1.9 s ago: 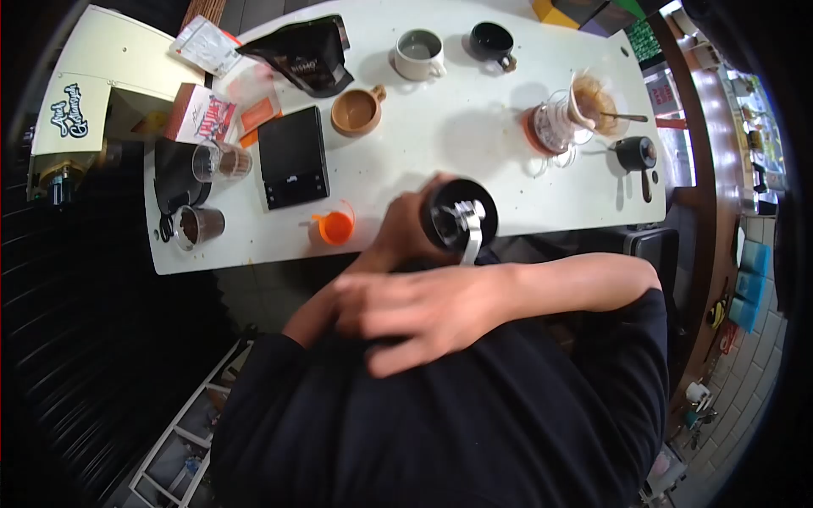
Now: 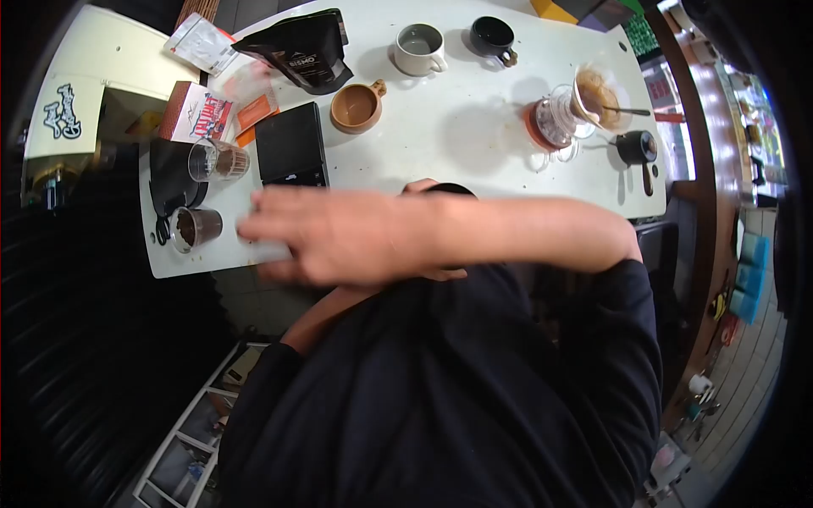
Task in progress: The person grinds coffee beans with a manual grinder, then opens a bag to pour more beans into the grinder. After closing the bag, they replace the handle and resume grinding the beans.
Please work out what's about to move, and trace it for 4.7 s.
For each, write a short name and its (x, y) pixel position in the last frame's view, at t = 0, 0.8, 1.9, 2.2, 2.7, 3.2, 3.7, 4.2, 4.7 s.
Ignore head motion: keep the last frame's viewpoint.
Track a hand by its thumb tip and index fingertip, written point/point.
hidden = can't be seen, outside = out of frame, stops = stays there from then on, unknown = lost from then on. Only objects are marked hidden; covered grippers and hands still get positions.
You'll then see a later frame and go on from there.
black manual coffee grinder: (448, 190) (395, 198) (457, 133) (449, 135) (460, 128) stops
left hand: (443, 248)/(437, 193) (430, 244)/(386, 168) (504, 154)/(445, 119) (495, 159)/(429, 120) (411, 246)/(411, 240) (389, 364)/(390, 361) (376, 419)/(377, 392) (443, 381)/(446, 361) (462, 387)/(456, 361)
right hand: (300, 279)/(273, 266) (451, 112)/(435, 107) (537, 208)/(533, 206) (540, 206)/(536, 202) (509, 239)/(503, 235) (403, 366)/(388, 363) (385, 374)/(376, 379) (434, 340)/(433, 350) (455, 346)/(452, 359)

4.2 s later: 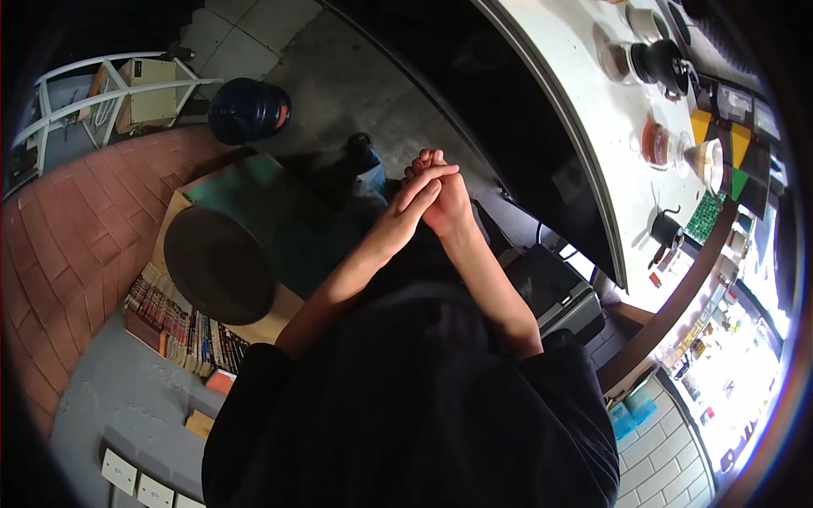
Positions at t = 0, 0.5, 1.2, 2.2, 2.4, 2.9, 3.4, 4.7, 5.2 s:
black manual coffee grinder: (652, 63) (652, 63) (652, 63) (652, 63) (652, 63) (652, 63) (652, 63) (664, 40) hidden
left hand: (437, 184)/(455, 169) (452, 216)/(463, 183) (521, 246)/(530, 228) (519, 242)/(524, 224) (493, 215)/(501, 200) (354, 107)/(355, 126) outside/(486, 0) (683, 66)/(665, 41) unknown
right hand: (438, 148)/(424, 156) (456, 175)/(439, 185) (478, 176)/(477, 191) (466, 187)/(456, 186) (436, 177)/(430, 184) (424, 131)/(408, 141) (645, 117)/(634, 110) (697, 77)/(695, 67) (739, 81)/(729, 66)

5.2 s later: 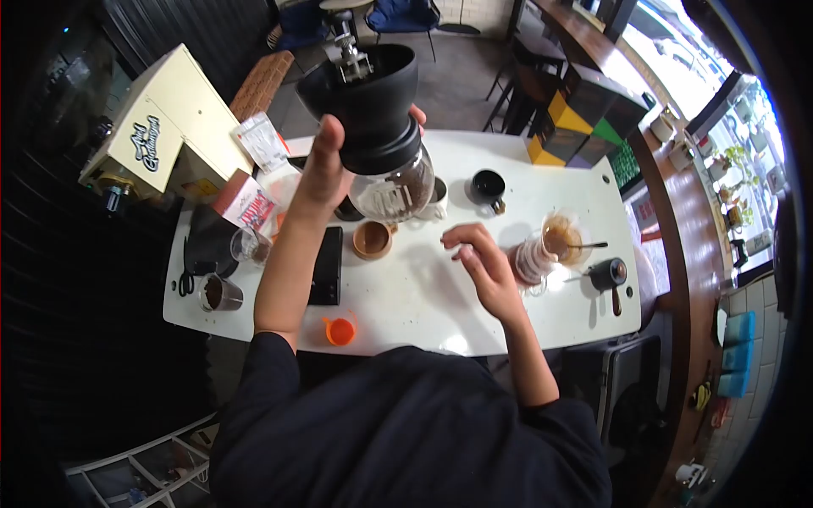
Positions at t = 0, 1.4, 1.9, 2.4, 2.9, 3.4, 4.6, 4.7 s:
black manual coffee grinder: (371, 121) (415, 189) (440, 270) (427, 280) (429, 273) stops
coffee bean bag with colorful label: (341, 157) (341, 157) (341, 157) (341, 157) (341, 157) (341, 157) (331, 113) (323, 122)
left hand: (309, 126)/(407, 102) (415, 243)/(393, 170) (453, 296)/(437, 262) (436, 293)/(429, 269) (439, 286)/(431, 262) (397, 314)/(384, 286) (259, 263)/(258, 284) (179, 324)/(202, 339)
right hand: (463, 249)/(448, 243) (471, 286)/(472, 258) (417, 298)/(458, 233) (407, 299)/(424, 249) (411, 291)/(426, 246) (400, 176)/(400, 147) (353, 106)/(356, 106) (354, 119)/(357, 117)

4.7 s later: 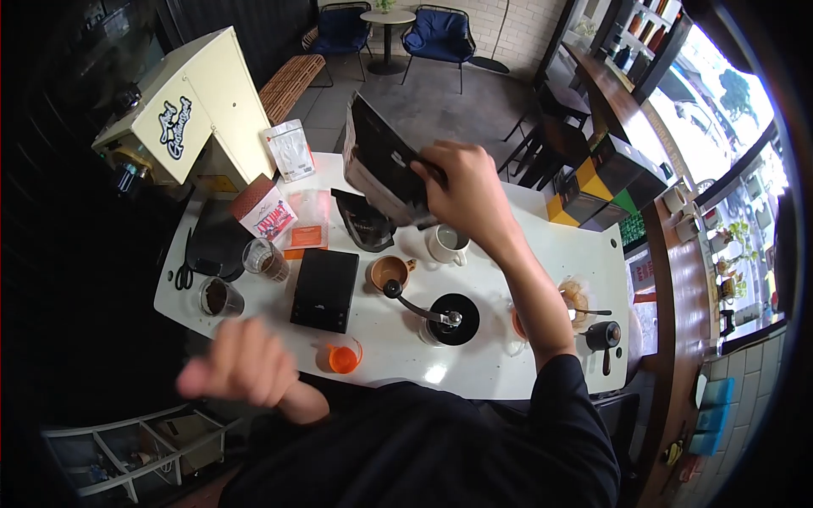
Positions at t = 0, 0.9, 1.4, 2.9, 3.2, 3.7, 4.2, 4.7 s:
coffee bean bag with colorful label: (387, 163) (310, 264) (296, 296) (320, 297) stops
left hand: (212, 362)/(232, 376) (316, 303)/(279, 254) (305, 310)/(281, 288) (312, 295)/(301, 280) (312, 296)/(302, 280) (317, 296)/(300, 285) (323, 298)/(319, 305) (322, 304)/(315, 313)
right hand: (420, 167)/(421, 164) (358, 318)/(331, 283) (317, 321)/(310, 307) (326, 300)/(325, 297) (325, 302)/(331, 298) (332, 299)/(335, 295) (338, 302)/(333, 290) (345, 306)/(320, 281)

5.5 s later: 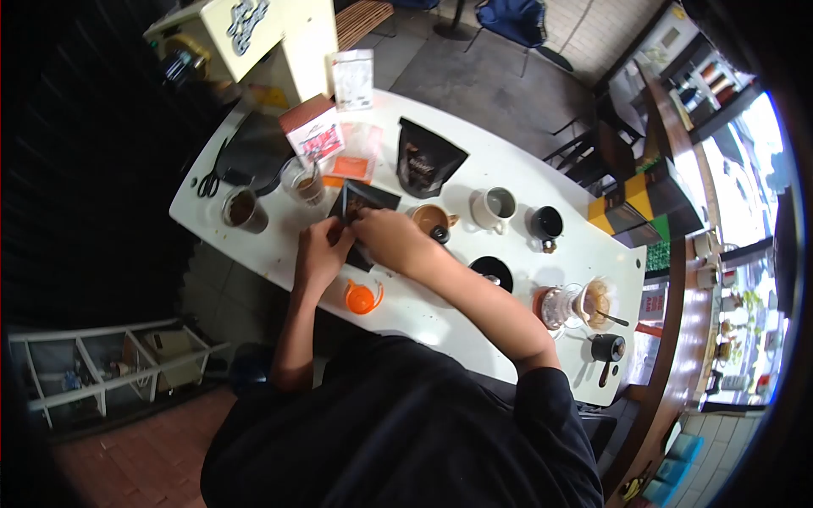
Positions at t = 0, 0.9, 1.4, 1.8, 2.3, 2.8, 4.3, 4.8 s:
coffee bean bag with colorful label: (360, 211) (366, 231) (373, 231) stops
right hand: (369, 243)/(361, 236) (391, 232)/(383, 233) (510, 293)/(508, 288) (503, 302)/(504, 299) (504, 300)/(506, 299) (507, 299)/(507, 296) (508, 294)/(507, 284) (512, 255)/(515, 245)

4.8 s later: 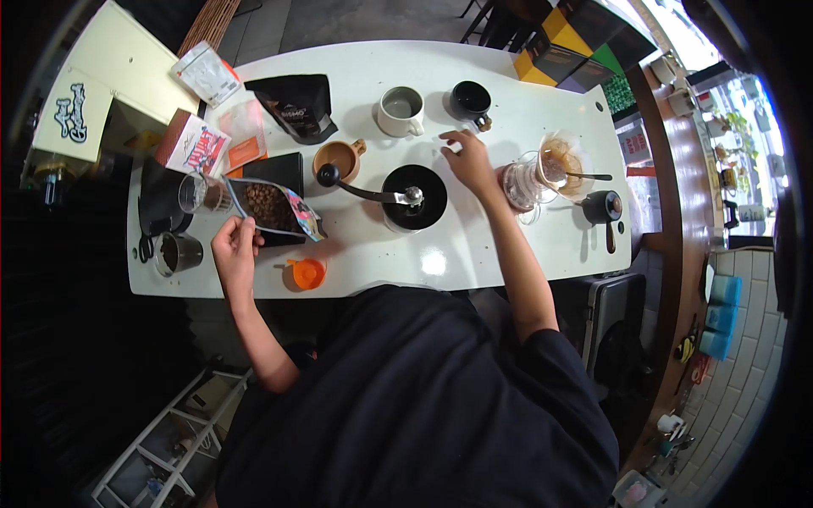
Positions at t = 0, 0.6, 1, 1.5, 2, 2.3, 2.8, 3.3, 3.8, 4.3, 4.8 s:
coffee bean bag with colorful label: (273, 208) (272, 208) (272, 207) (273, 207) (264, 201) (250, 194) (252, 193) (249, 205) (270, 212) stops
right hand: (442, 151)/(441, 139) (433, 144)/(436, 142) (432, 214)/(433, 206) (439, 227)/(430, 221) (265, 254)/(262, 249) (257, 253)/(261, 234) (257, 244)/(261, 233) (264, 223)/(265, 224) (438, 203)/(429, 197) (439, 205)/(426, 200) (438, 209)/(426, 205)

